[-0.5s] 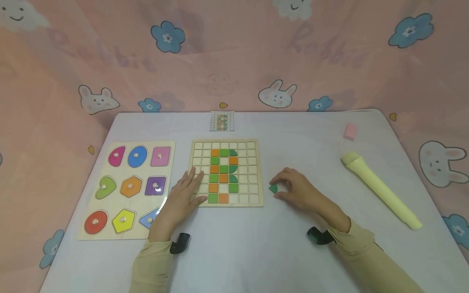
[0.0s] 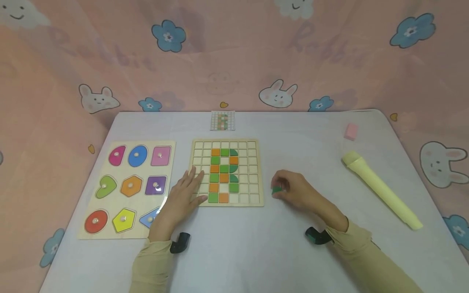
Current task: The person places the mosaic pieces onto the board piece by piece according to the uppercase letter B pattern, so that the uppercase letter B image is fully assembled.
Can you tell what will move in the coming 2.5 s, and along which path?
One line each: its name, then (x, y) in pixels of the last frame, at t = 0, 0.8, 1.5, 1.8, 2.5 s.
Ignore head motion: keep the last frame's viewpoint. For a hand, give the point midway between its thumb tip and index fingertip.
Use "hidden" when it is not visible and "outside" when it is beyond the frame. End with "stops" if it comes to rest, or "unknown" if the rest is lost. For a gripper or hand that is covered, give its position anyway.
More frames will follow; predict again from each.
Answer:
dark green quarter-circle mosaic piece: (276, 190) (246, 196) (235, 196) stops
right hand: (278, 192) (252, 198) (240, 195) stops

